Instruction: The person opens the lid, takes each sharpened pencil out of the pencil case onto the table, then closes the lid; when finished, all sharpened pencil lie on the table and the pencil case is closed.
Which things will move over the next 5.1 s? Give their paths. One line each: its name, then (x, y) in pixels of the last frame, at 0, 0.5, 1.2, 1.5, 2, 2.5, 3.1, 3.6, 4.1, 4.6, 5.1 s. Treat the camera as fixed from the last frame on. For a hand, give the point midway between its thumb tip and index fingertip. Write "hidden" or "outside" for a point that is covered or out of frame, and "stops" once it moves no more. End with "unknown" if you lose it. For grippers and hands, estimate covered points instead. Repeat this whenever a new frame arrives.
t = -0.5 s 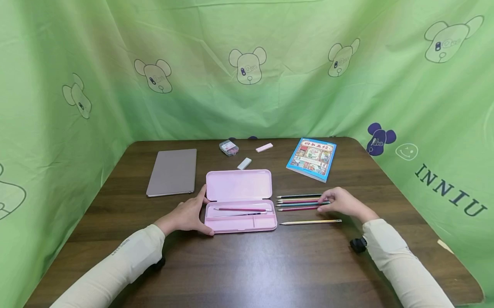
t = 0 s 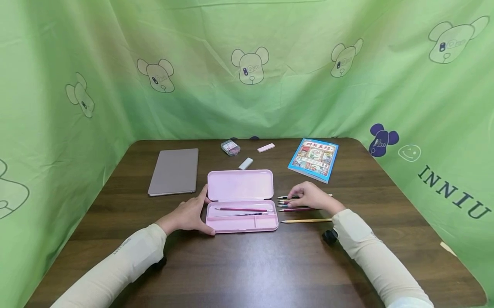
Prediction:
pink-red pencil: (242, 210) (242, 210) (243, 211) (250, 207) (280, 205) (303, 209) stops
right hand: (292, 205) (269, 212) (268, 213) (273, 209) (303, 209) (330, 213) (330, 206) (313, 204) (291, 204) (273, 209) (270, 215)

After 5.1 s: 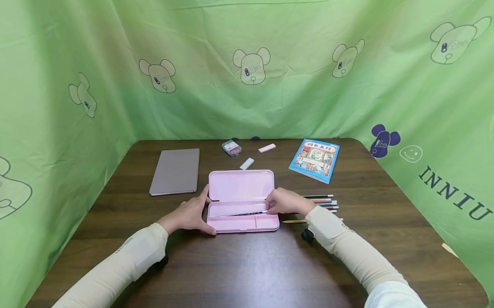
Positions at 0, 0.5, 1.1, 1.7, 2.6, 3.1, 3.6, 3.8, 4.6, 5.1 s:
black and white pencil: (242, 214) (248, 209) (274, 205) (307, 210) (307, 218) stops
right hand: (271, 215) (278, 208) (307, 206) (339, 214) (341, 213) (321, 209) (300, 205) (292, 199) (276, 182) (281, 195)

